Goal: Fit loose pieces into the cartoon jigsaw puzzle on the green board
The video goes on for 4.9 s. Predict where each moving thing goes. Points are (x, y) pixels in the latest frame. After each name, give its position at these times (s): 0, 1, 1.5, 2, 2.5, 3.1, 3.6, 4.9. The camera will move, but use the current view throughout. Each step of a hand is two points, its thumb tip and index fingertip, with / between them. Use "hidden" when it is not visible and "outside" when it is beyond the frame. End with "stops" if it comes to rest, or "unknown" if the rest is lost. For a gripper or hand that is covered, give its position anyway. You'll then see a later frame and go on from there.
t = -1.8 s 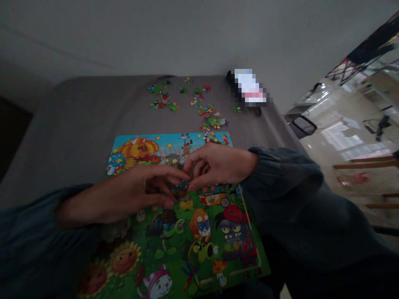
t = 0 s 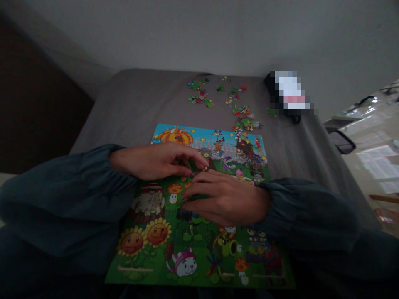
left hand: (193, 173)/(209, 170) (200, 143)/(211, 134) (202, 149)/(217, 149) (205, 150)/(215, 148) (204, 156)/(214, 151) (204, 161)/(216, 158) (203, 155)/(211, 154) (199, 142)/(203, 147)
right hand: (195, 209)/(184, 211) (199, 189)/(192, 168) (211, 184)/(203, 188) (204, 225)/(193, 214) (222, 209)/(211, 227) (219, 215)/(213, 228) (250, 127)/(247, 125) (256, 119)/(247, 113)

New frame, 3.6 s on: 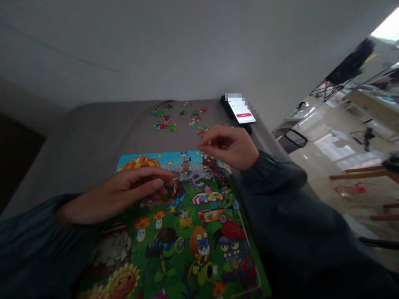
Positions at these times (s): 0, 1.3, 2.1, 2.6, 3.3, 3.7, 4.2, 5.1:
left hand: (165, 184)/(177, 180) (161, 172)/(168, 174) (163, 172)/(169, 174) (158, 166)/(164, 168) (155, 163)/(161, 152) (154, 160)/(158, 146) (190, 110)/(190, 101) (198, 117)/(198, 110)
right hand: (204, 150)/(202, 148) (218, 136)/(210, 132) (204, 151)/(207, 147) (212, 142)/(213, 140) (207, 144)/(204, 145) (205, 149)/(202, 143) (201, 151)/(198, 141) (209, 143)/(211, 129)

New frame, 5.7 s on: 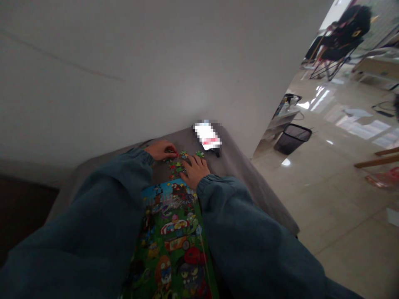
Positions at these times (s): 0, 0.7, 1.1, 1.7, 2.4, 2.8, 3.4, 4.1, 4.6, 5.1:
red jigsaw piece: (176, 154) (172, 157) (173, 153) (167, 167) (126, 211) (125, 229) (141, 220) stops
dark green jigsaw piece: hidden hidden hidden (178, 168) (162, 199) (160, 220) (185, 210) stops
left hand: (177, 156)/(176, 153) (175, 161)/(177, 156) (177, 158)/(174, 156) (174, 165)/(170, 164) (140, 207)/(144, 208) (141, 214)/(146, 218) (146, 216)/(152, 217) stops
right hand: (180, 173)/(182, 163) (181, 173)/(182, 162) (181, 173)/(182, 162) (168, 174)/(172, 175) (162, 203)/(161, 198) (163, 222)/(165, 216) (185, 206)/(184, 206) (181, 204)/(180, 206) (184, 213)/(186, 211) (180, 214)/(185, 210)

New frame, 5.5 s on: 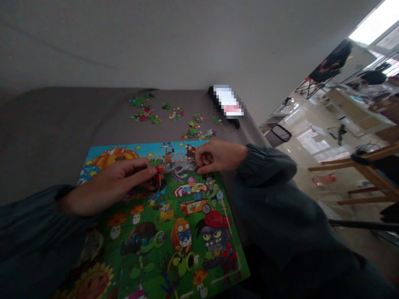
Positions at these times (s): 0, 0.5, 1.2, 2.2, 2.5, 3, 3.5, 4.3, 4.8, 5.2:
red jigsaw piece: (160, 169) (161, 170) (161, 171) (155, 182) (138, 164) (110, 151) (137, 178) (148, 184) (144, 184) (158, 186)
green and red jigsaw piece: hidden hidden hidden (168, 178) (166, 168) (167, 164) (171, 174) (197, 199) (206, 216) (175, 175)
left hand: (158, 171)/(158, 178) (159, 170)/(159, 178) (159, 170)/(158, 180) (158, 185)/(168, 169) (141, 167)/(149, 155) (111, 153)/(116, 143) (139, 179)/(150, 176) (148, 187)/(158, 182) (140, 185)/(149, 177) (155, 192)/(166, 177)
right hand: (197, 175)/(202, 168) (195, 178)/(208, 166) (195, 172)/(208, 163) (174, 177)/(169, 174) (173, 175)/(171, 168) (172, 168)/(171, 163) (171, 176)/(172, 173) (200, 200)/(191, 201) (207, 217)/(195, 216) (179, 187)/(164, 178)

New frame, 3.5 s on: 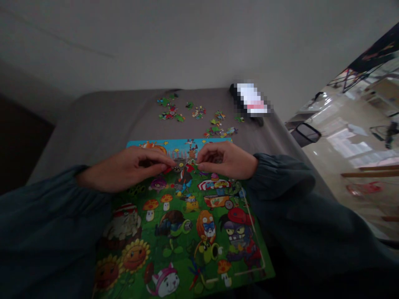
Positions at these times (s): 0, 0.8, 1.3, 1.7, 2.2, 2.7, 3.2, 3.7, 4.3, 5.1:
red jigsaw piece: (168, 169) (176, 175) (172, 175) (187, 177) (188, 175) (191, 180) (193, 184) (193, 185) (191, 174) (184, 160)
green and red jigsaw piece: (197, 167) (221, 192) (230, 209) (203, 168) (193, 165) (191, 169) (192, 173) (189, 173) (190, 163) (195, 158)
left hand: (170, 169)/(178, 168) (176, 178)/(183, 174) (168, 176)/(175, 169) (185, 181)/(193, 169) (188, 179)/(193, 162) (190, 182)/(192, 161) (190, 181)/(194, 154) (191, 183)/(197, 155) (190, 171)/(190, 154) (180, 155)/(176, 148)
right hand: (198, 169)/(198, 166) (225, 194)/(216, 194) (231, 210)/(219, 208) (206, 179)/(193, 170) (197, 168)/(195, 161) (194, 171)/(184, 165) (194, 173)/(186, 169) (192, 175)/(187, 171) (192, 165)/(199, 160) (190, 159)/(197, 159)

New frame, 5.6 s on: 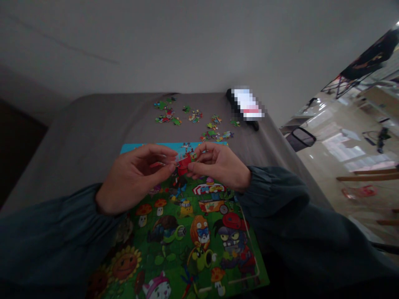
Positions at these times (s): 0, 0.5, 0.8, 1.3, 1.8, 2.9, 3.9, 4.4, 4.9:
red jigsaw piece: (184, 166) (198, 185) (231, 213) (232, 212) (229, 218) (246, 230) (246, 229) (244, 227) (243, 225)
green and red jigsaw piece: (195, 156) (197, 174) (227, 195) (231, 188) hidden hidden hidden hidden hidden
left hand: (177, 168)/(175, 159) (186, 180)/(186, 159) (184, 178)/(188, 163) (185, 178)/(190, 169) (183, 179)/(188, 171) (184, 182)/(189, 174) stops
right hand: (185, 168)/(194, 160) (201, 188)/(194, 177) (235, 205)/(214, 199) (236, 193)/(229, 187) (241, 270)/(235, 226) (252, 271)/(248, 244) (256, 266)/(247, 245) (254, 259)/(245, 240) (254, 256)/(244, 238)

